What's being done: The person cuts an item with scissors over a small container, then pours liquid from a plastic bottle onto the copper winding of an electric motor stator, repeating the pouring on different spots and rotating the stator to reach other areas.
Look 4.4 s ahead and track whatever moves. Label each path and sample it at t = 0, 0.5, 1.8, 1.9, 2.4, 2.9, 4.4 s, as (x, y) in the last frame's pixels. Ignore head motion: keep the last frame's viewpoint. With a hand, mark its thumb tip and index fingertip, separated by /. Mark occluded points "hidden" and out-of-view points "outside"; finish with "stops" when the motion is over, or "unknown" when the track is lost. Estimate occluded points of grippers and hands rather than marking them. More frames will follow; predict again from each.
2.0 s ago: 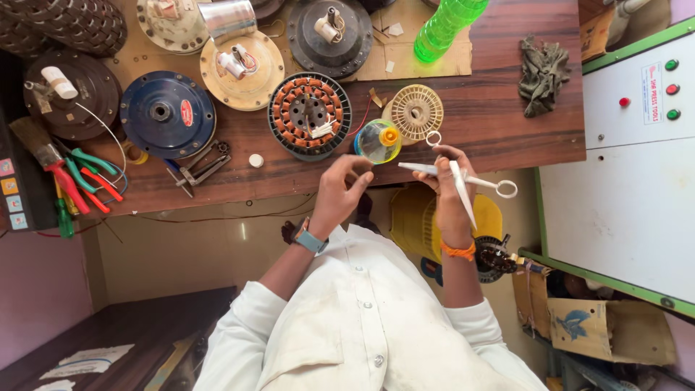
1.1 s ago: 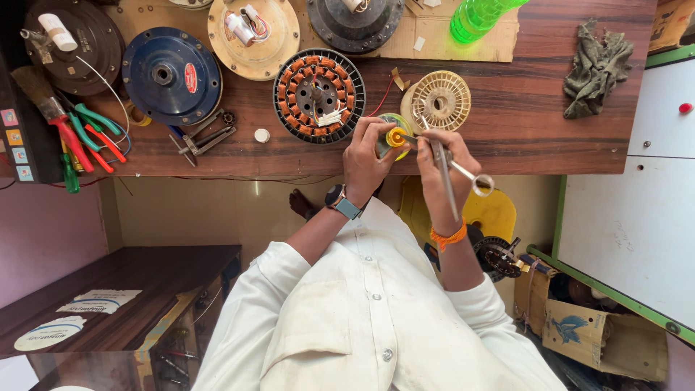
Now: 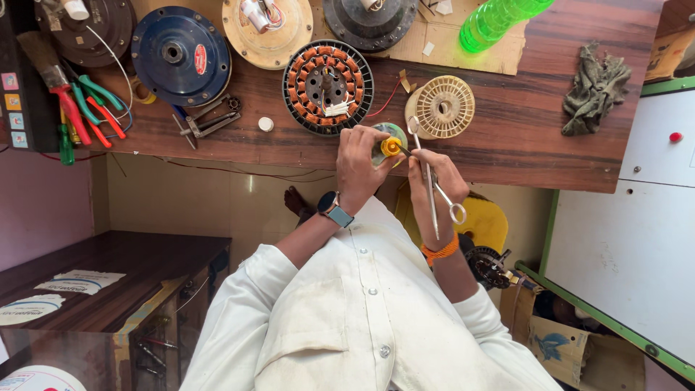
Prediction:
metal scissors: (428, 176) (441, 149) (431, 164) (436, 164) (431, 162) (422, 160) (446, 142)
left hand: (403, 153)/(386, 133) (387, 164)/(403, 136) (386, 146)/(390, 120) (389, 144)/(394, 119) (397, 146)/(389, 121) (391, 145)/(389, 119) (397, 152)/(393, 127)
right hand: (410, 159)/(418, 150) (411, 149)/(412, 141) (412, 145)/(420, 138) (418, 145)/(426, 138) (413, 148)/(424, 138) (407, 146)/(413, 139) (423, 138)/(425, 125)

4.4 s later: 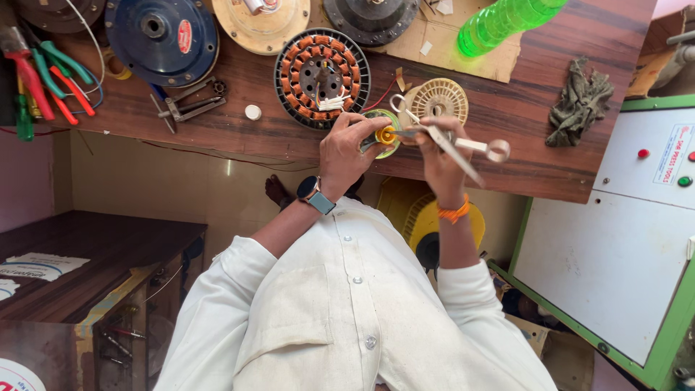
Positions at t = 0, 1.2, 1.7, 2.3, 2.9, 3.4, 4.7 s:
metal scissors: (441, 140) (440, 136) (453, 163) (438, 156) (438, 180) (443, 162) (439, 171)
clear bottle with orange spout: (381, 134) (391, 151) (388, 152) (390, 157) (392, 158) (394, 160) (385, 150)
left hand: (388, 146)/(388, 119) (391, 165)/(395, 139) (390, 165)/(394, 139) (389, 169)/(401, 144) (396, 170)/(403, 145) (395, 168)/(401, 144) (396, 165)/(388, 143)
right hand: (418, 134)/(420, 121) (417, 148)/(417, 134) (431, 159)/(438, 147) (409, 158)/(408, 149) (417, 182)/(414, 172) (417, 162)/(421, 152) (417, 159)/(427, 154)

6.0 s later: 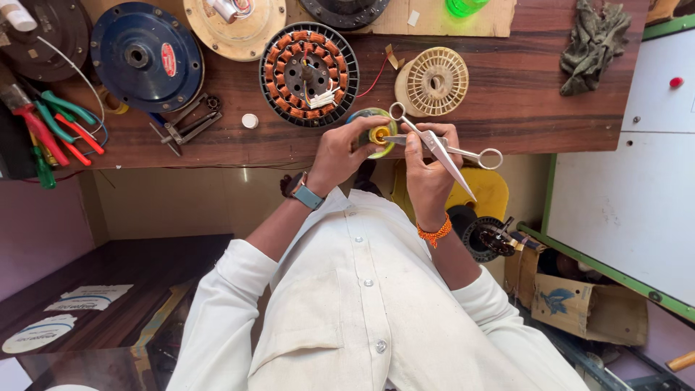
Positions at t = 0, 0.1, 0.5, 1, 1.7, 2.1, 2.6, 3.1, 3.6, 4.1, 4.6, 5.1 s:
metal scissors: (435, 147) (435, 146) (452, 143) (437, 142) (440, 128) (436, 149) (439, 154) (442, 133) (452, 136) (435, 134) (455, 151) (442, 150)
clear bottle with orange spout: (374, 133) (373, 135) (378, 135) (381, 132) (383, 132) (384, 134) (389, 133) (395, 129) (388, 134) (396, 140) (402, 137) (391, 144)
left hand: (382, 148)/(384, 117) (387, 147)/(378, 120) (380, 153)/(388, 114) (393, 157)/(398, 122) (396, 152)/(400, 122) (397, 154)/(402, 128) (403, 151)/(398, 123) (414, 144)/(399, 102) (410, 152)/(385, 107) (413, 153)/(408, 118) (418, 151)/(412, 129) (408, 159)/(410, 120)
right hand: (410, 134)/(419, 131) (411, 135)/(418, 130) (422, 138)/(429, 123) (409, 142)/(407, 130) (414, 143)/(415, 128) (419, 146)/(410, 136) (420, 151)/(413, 138) (423, 148)/(421, 129) (425, 139)/(426, 133) (409, 136)/(407, 129) (430, 140)/(427, 146) (416, 139)/(411, 143)

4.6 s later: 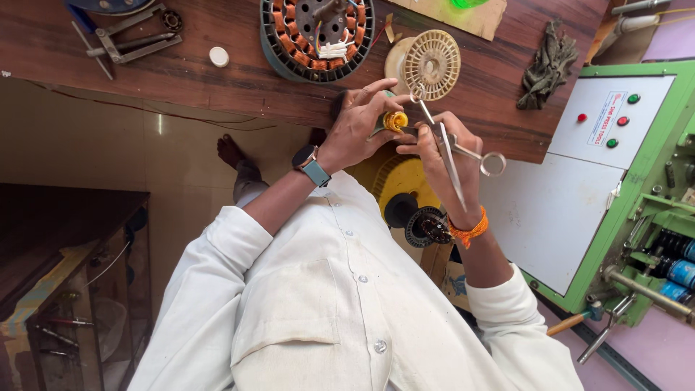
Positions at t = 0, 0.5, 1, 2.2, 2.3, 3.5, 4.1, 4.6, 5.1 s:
metal scissors: (443, 141) (431, 137) (440, 155) (437, 146) (439, 142) (445, 161) (436, 164) (417, 178) (440, 174)
clear bottle with orange spout: (386, 117) (375, 122) (379, 135) (381, 134) (380, 132) (381, 128) (374, 131) (367, 127) (369, 125)
left hand: (397, 135)/(398, 111) (387, 140)/(402, 101) (393, 149)/(395, 126) (391, 152)/(387, 127) (392, 151)/(388, 125) (387, 151)/(394, 122) (384, 154)/(381, 133) (381, 146)/(372, 129) (382, 154)/(374, 120)
right hand: (423, 125)/(417, 131) (409, 121)/(401, 124) (421, 137)/(411, 143) (416, 132)/(413, 140) (416, 129)/(412, 137) (422, 145)/(423, 140) (417, 152)/(415, 146) (403, 160)/(398, 151) (437, 162)/(426, 151)

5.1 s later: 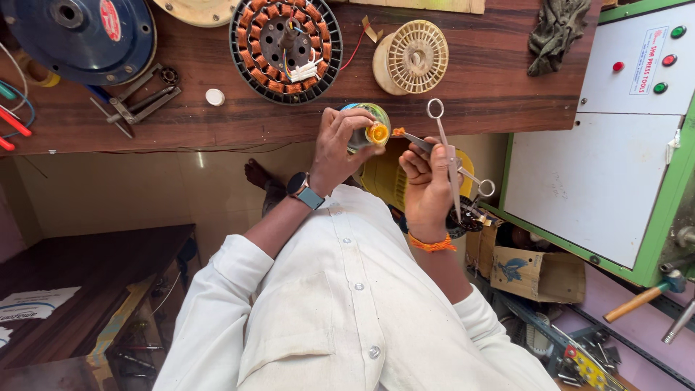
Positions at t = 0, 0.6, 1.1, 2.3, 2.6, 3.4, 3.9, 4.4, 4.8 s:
metal scissors: (448, 161) (488, 148) (552, 154) (594, 112) (610, 96) (488, 86) (495, 85) stops
clear bottle with orange spout: (366, 127) (360, 126) (361, 80) (380, 74) stops
dark green rag: (558, 33) (558, 33) (558, 33) (558, 33) (558, 33) (558, 33) (558, 33) (558, 33) (570, 18)
small orange bottle seal: (399, 133) (419, 109) (454, 124) hidden hidden hidden hidden hidden hidden
left hand: (384, 153)/(368, 122) (364, 161)/(347, 96) (366, 109)/(333, 54) (410, 141)/(409, 147) (343, 128)/(352, 127) (261, 103)/(252, 80) outside unknown
right hand: (443, 149)/(430, 140) (456, 124)/(445, 117) (482, 146)/(472, 140) (465, 125)/(458, 123) (550, 94)/(540, 93) (443, 76)/(431, 75) (439, 75)/(429, 75) (447, 91)/(439, 85) (568, 34)/(560, 36)

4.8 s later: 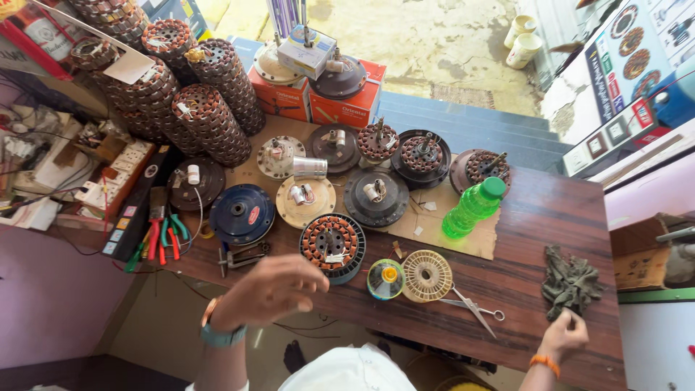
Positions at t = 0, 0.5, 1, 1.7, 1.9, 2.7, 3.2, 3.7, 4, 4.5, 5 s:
clear bottle with orange spout: (386, 279) (386, 279) (386, 279) (386, 279) (386, 279) (388, 286) (384, 327) (383, 309) (410, 322) (407, 312) (403, 309)
dark green rag: (570, 283) (568, 285) (528, 319) (526, 329) (533, 314) (522, 320) stops
left hand: (313, 297)/(321, 275) (365, 315)/(368, 299) (496, 324)/(504, 305) (433, 340)/(451, 313) (391, 334)/(398, 321) (356, 342)/(361, 332) (354, 358)/(369, 300) (381, 356)/(375, 289) (378, 362)/(396, 294) (392, 356)/(393, 279) (387, 346)/(387, 279)
right hand: (573, 297)/(570, 298) (586, 274)/(586, 268) (509, 329)/(514, 313) (561, 346)/(569, 342) (553, 333)/(582, 321) (365, 306)/(408, 277) (381, 367)/(402, 315) (365, 358)/(424, 307) (400, 376)/(420, 311) (393, 363)/(419, 301) (388, 338)/(427, 301)

